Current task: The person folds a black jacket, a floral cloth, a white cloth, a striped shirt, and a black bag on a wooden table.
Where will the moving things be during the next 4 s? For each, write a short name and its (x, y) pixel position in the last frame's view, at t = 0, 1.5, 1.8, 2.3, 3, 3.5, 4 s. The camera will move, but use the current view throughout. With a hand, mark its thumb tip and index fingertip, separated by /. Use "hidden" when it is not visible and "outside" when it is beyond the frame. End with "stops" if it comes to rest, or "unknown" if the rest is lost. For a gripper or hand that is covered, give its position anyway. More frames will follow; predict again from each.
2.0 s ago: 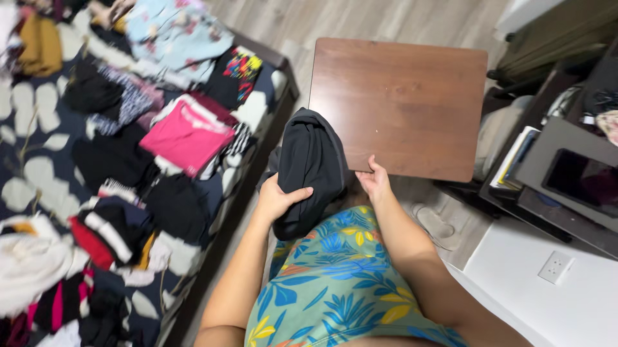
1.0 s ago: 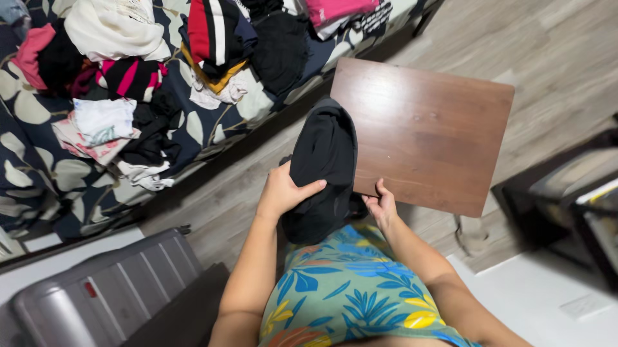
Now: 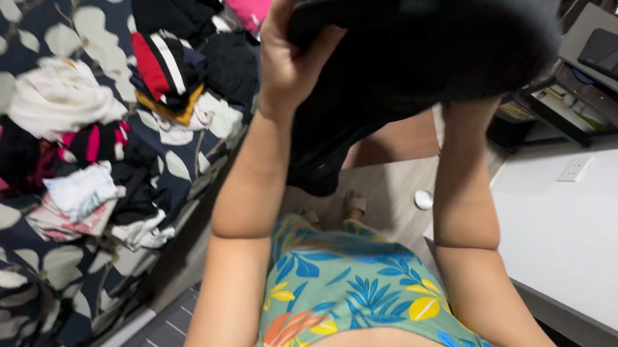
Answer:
black and grey jacket with orange zippers: (396, 63) (331, 130) (336, 123) (431, 99) (514, 79) (408, 60) (344, 115)
left hand: (340, 33)/(324, 1) (227, 196)/(230, 207) (218, 133)/(222, 142) (341, 70)/(342, 48) (352, 14)/outside (280, 12)/outside (309, 173)/(286, 157)
right hand: (498, 29)/(514, 8) (416, 63)/(406, 60) (410, 72)/(422, 48) (430, 88)/(462, 47) (605, 17)/outside outside (376, 143)/(381, 131)

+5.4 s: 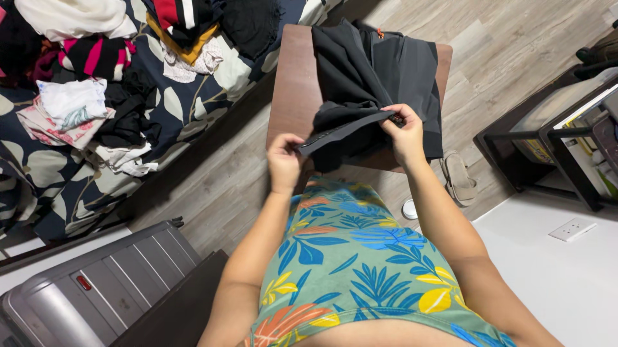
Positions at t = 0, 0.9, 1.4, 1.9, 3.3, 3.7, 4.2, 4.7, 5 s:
black and grey jacket with orange zippers: (372, 96) (357, 88) (350, 88) (350, 88) (353, 88) (352, 85) (351, 89) (342, 90) (338, 90)
left hand: (315, 149)/(306, 144) (352, 139)/(363, 132) (352, 144)/(363, 135) (355, 147)/(363, 137) (352, 143)/(361, 131) (351, 143)/(360, 133) (348, 145)/(353, 140) (349, 140)/(335, 148) (337, 135)/(329, 139)
right hand: (379, 120)/(382, 111) (386, 151)/(388, 147) (383, 149)/(386, 146) (381, 150)/(387, 143) (383, 151)/(383, 150) (380, 153)/(379, 147) (374, 152)/(376, 151) (356, 136)/(348, 120) (341, 128)/(344, 125)

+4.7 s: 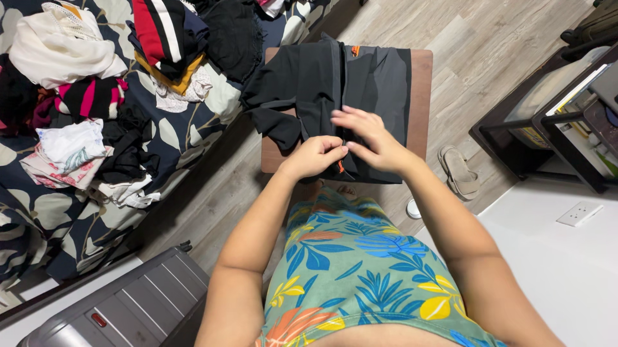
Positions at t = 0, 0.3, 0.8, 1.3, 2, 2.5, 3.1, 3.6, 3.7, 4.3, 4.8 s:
left hand: (347, 150)/(334, 159) (334, 148)/(326, 152) (337, 136)/(335, 134) (334, 143)/(331, 135) (333, 139)/(330, 137) (336, 154)/(333, 141) (324, 144)/(330, 137) (326, 141)/(332, 133) (326, 140)/(332, 132) (332, 142)/(332, 140) (325, 142)/(330, 140)
right hand: (352, 147)/(342, 132) (337, 140)/(340, 137) (347, 120)/(348, 116) (335, 146)/(338, 122) (339, 137)/(341, 133) (348, 132)/(348, 128) (353, 136)/(356, 134) (348, 143)/(353, 139) (348, 144)/(353, 139) (344, 143)/(348, 137) (338, 135)/(342, 132)

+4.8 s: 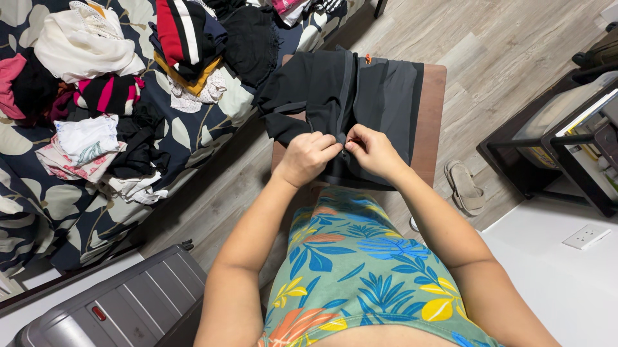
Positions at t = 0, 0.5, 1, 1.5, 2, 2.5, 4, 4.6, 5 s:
black and grey jacket with orange zippers: (344, 113) (350, 115) (346, 118) (355, 112) (339, 106) (335, 114) (357, 121) (359, 116) (371, 117)
left hand: (335, 150)/(340, 148) (341, 160)/(342, 158) (348, 178)/(350, 173) (313, 214)/(305, 215) (277, 143)/(268, 147) (295, 157)/(287, 151) (276, 136)/(260, 125) (304, 78)/(301, 64) (292, 73)/(284, 63)
right hand: (347, 144)/(351, 141) (344, 145)/(348, 142) (355, 113)/(356, 111) (453, 23)/(457, 22) (393, 119)/(394, 91) (391, 99)/(393, 65) (420, 110)/(424, 99) (428, 61)/(445, 56) (480, 101)/(486, 104)

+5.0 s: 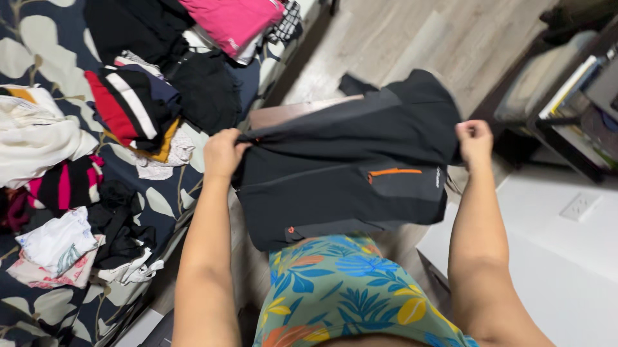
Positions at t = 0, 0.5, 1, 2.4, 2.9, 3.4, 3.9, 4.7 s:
black and grey jacket with orange zippers: (348, 169) (347, 164) (349, 177) (367, 94) (333, 135) (328, 139) (328, 130) (355, 129)
left hand: (252, 148)/(240, 140) (220, 183)/(219, 172) (232, 179)/(232, 167) (170, 129)/(136, 116) (223, 180)/(207, 168) (315, 178)/(308, 156) (389, 90)/(382, 93) outside
right hand: (458, 121)/(465, 121) (494, 113)/(494, 116) (471, 139)/(475, 136) (564, 86)/(575, 81) (457, 154)/(459, 159) (389, 157)/(403, 134) (372, 157)/(386, 134) (386, 147)/(414, 125)

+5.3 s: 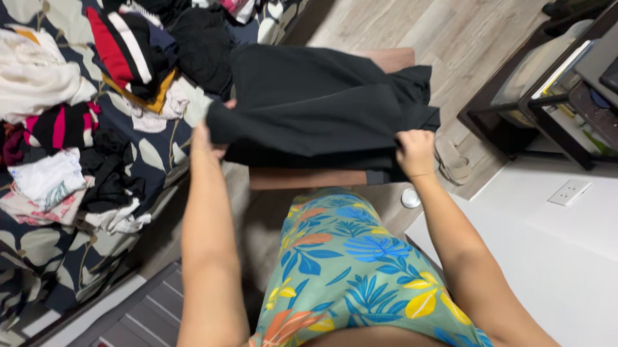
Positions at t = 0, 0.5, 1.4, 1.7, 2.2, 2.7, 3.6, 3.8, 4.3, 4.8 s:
black and grey jacket with orange zippers: (328, 116) (327, 111) (343, 112) (339, 129) (337, 135) (334, 137) (344, 139) (344, 139) (364, 134) (352, 129)
left hand: (212, 108)/(230, 107) (232, 143)/(227, 138) (261, 66)/(260, 55) (246, 134)/(245, 124) (337, 147)/(337, 119) (320, 156)/(329, 124) (315, 155)/(331, 127) (319, 141)/(318, 116) (265, 122)/(245, 122) (306, 134)/(298, 106)
right hand: (401, 145)/(398, 137) (394, 147)/(390, 142) (449, 90)/(460, 87) (419, 156)/(430, 149) (399, 109)/(408, 108) (427, 133)/(426, 135) (498, 126)/(498, 121) (452, 138)/(464, 129) (558, 109)/(543, 98) (517, 124)/(504, 114)

